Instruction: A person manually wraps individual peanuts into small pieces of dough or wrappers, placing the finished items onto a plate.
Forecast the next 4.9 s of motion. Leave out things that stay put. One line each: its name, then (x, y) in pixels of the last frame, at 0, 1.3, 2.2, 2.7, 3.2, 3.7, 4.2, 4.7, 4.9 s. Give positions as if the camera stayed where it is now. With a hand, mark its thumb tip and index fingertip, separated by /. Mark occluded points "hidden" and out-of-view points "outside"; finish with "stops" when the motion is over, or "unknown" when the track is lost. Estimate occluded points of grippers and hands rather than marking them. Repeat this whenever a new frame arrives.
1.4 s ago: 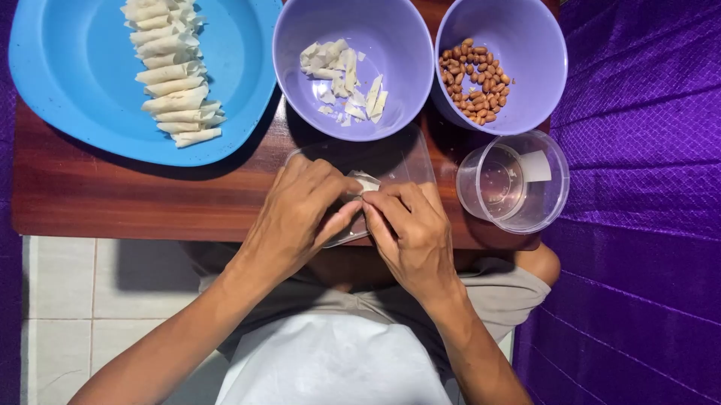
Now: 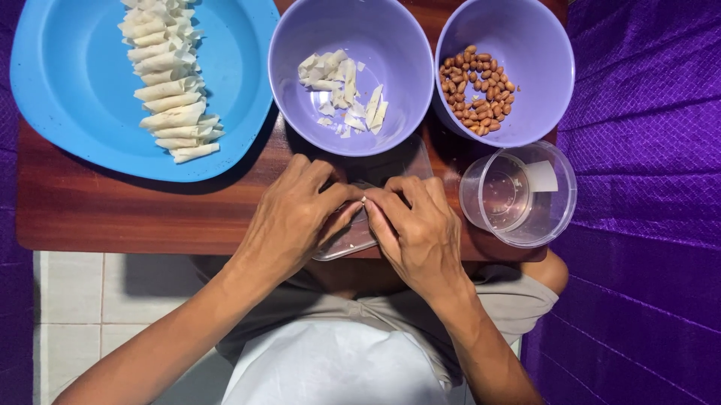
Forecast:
rolled peanut wrapper: (363, 195) (356, 192) (395, 212) (419, 205) (449, 229) (449, 238) (448, 249) (444, 235) (434, 221)
left hand: (355, 204)/(354, 193) (344, 199)/(341, 183) (396, 240)/(409, 229) (439, 234)/(437, 230) (467, 253)/(470, 254) (467, 260)/(468, 262) (460, 269)/(463, 272) (456, 266)/(458, 254) (451, 256)/(446, 244)
right hand: (371, 205)/(370, 193) (364, 195)/(366, 188) (414, 229)/(389, 240) (510, 214)/(504, 210) (475, 253)/(485, 240) (483, 253)/(487, 265) (486, 255)/(490, 263) (484, 289)/(481, 234) (462, 294)/(467, 234)

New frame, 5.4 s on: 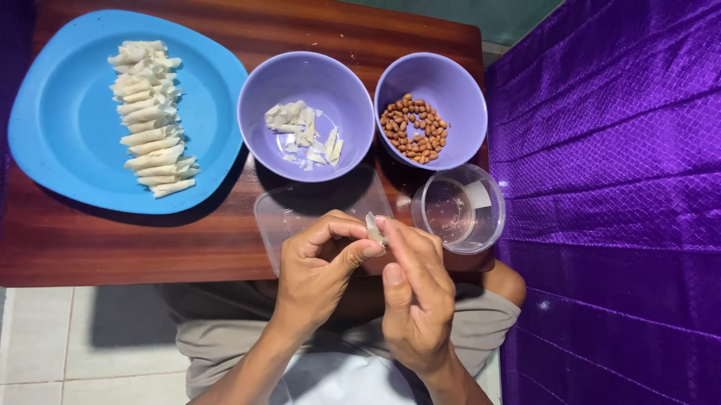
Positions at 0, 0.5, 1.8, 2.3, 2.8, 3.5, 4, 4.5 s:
rolled peanut wrapper: (375, 232) (335, 243) (124, 56) stops
left hand: (376, 248)/(371, 242) (322, 266)/(310, 254) (67, 157)/(59, 135) (264, 70)/(256, 56) (255, 79)/(259, 73) stops
right hand: (385, 269)/(381, 226) (332, 273)/(325, 252) (203, 115)/(186, 96) (318, 137)/(299, 120) (313, 116)/(302, 103) (307, 111)/(305, 116) (314, 132)/(316, 134) (290, 134)/(283, 129)

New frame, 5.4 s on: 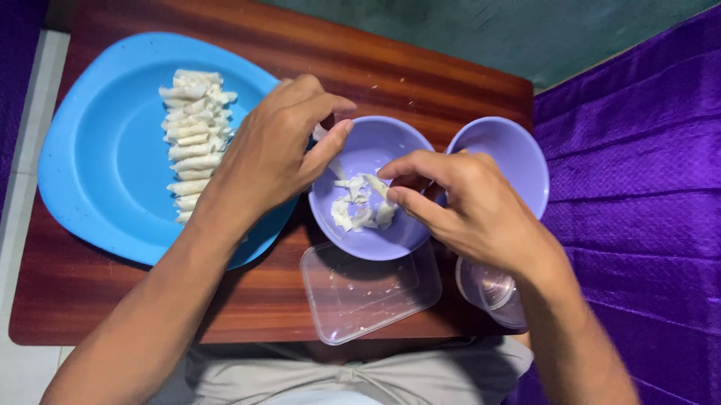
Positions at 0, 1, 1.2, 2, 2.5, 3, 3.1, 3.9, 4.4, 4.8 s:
white wrapper piece: hidden (449, 295) (441, 314) (391, 319) (389, 280) (386, 273) (387, 273) (374, 265) (391, 279) (380, 295)
left hand: (347, 127)/(347, 110) (434, 315)/(440, 308) (428, 338)/(434, 333) (377, 334)/(382, 325) (371, 297)/(372, 290) (376, 300)/(375, 294) (377, 300)/(373, 296) (373, 290)/(366, 284) (380, 302)/(374, 294) (364, 302)/(362, 300)
right hand: (398, 200)/(385, 181) (445, 299)/(470, 263) (423, 324)/(450, 285) (387, 320)/(414, 283) (379, 305)/(389, 287) (384, 299)/(388, 291) (385, 296)/(390, 290) (381, 283)/(382, 276) (382, 298)/(401, 264) (398, 297)/(405, 268)

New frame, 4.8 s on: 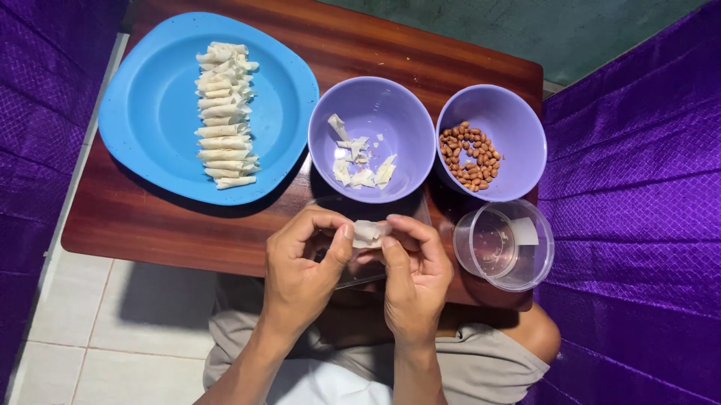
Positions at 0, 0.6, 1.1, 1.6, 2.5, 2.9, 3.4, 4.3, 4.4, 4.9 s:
white wrapper piece: (370, 234) (370, 238) (378, 242) (377, 244) (374, 243) (374, 243) (374, 243) (374, 243) (374, 243) (381, 248)
small white wrapper scrap: hidden hidden hidden hidden hidden hidden (380, 130) (398, 206) (395, 238) (395, 252)
left hand: (353, 233)/(352, 233) (360, 248)/(361, 222) (372, 239)/(368, 232) (376, 238)/(369, 230) (364, 75)/(357, 64) (365, 83)/(360, 72) (372, 143)/(376, 126) (388, 144)/(374, 134) (401, 165)/(391, 149) (375, 248)/(373, 239)
right hand: (388, 242)/(396, 217) (381, 252)/(391, 233) (393, 234)/(387, 228) (384, 234)/(382, 230) (374, 169)/(368, 163) (392, 146)/(384, 139) (391, 135)/(395, 127) (412, 223)/(405, 209) (408, 253)/(401, 241) (400, 264)/(399, 245)

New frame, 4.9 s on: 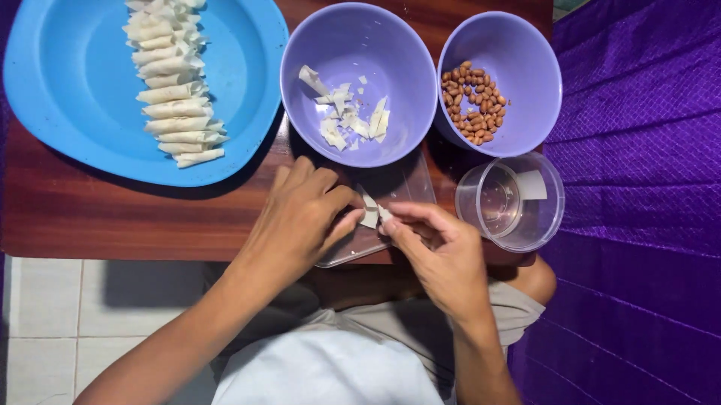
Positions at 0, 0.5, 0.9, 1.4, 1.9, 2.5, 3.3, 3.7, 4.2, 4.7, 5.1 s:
small white wrapper scrap: (384, 216) (378, 199) (369, 199) (363, 195) (367, 197) (375, 201) (367, 201) (364, 202) (361, 205) hidden hidden
right hand: (390, 230)/(387, 207) (380, 212)/(380, 196) (377, 202)/(370, 193) (376, 199)/(375, 194) (373, 200)/(373, 185) (376, 210)/(372, 203) (380, 205)/(374, 204) (380, 202)/(378, 202) (375, 202)/(370, 202) (378, 198)/(383, 188) (373, 214)/(366, 204)

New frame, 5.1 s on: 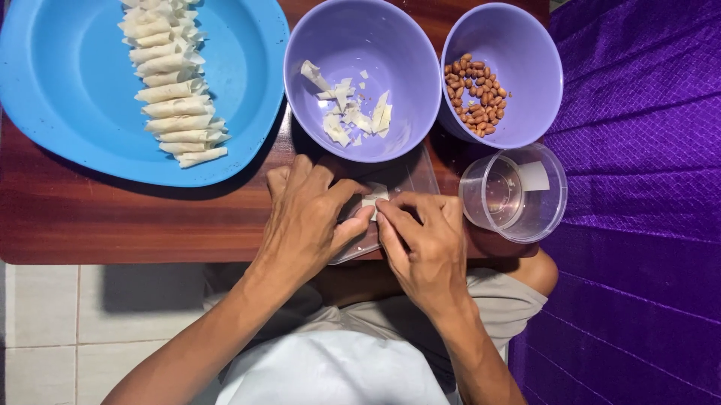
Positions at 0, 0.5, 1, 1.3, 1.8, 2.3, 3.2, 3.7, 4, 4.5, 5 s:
white wrapper piece: (375, 200) (372, 202) (376, 186) (376, 186) (376, 186) (371, 194) (373, 183) (381, 187) (386, 190) (385, 186) (392, 185)
left hand: (374, 214)/(359, 196) (372, 213)/(355, 194) (378, 284)/(395, 231) (373, 303)/(402, 246) (375, 321)/(404, 264) (373, 204)/(365, 192) (373, 182)/(370, 169) (375, 189)/(372, 174) (381, 193)/(383, 174) (386, 199)/(386, 191) (409, 197)/(409, 185)
right hand: (380, 212)/(372, 202) (384, 213)/(379, 204) (359, 267)/(372, 222) (355, 274)/(372, 235) (362, 283)/(374, 248) (379, 204)/(376, 194) (379, 188)/(380, 170) (386, 195)/(387, 179) (391, 197)/(394, 183) (544, 115)/(540, 89) (494, 92)/(491, 91)

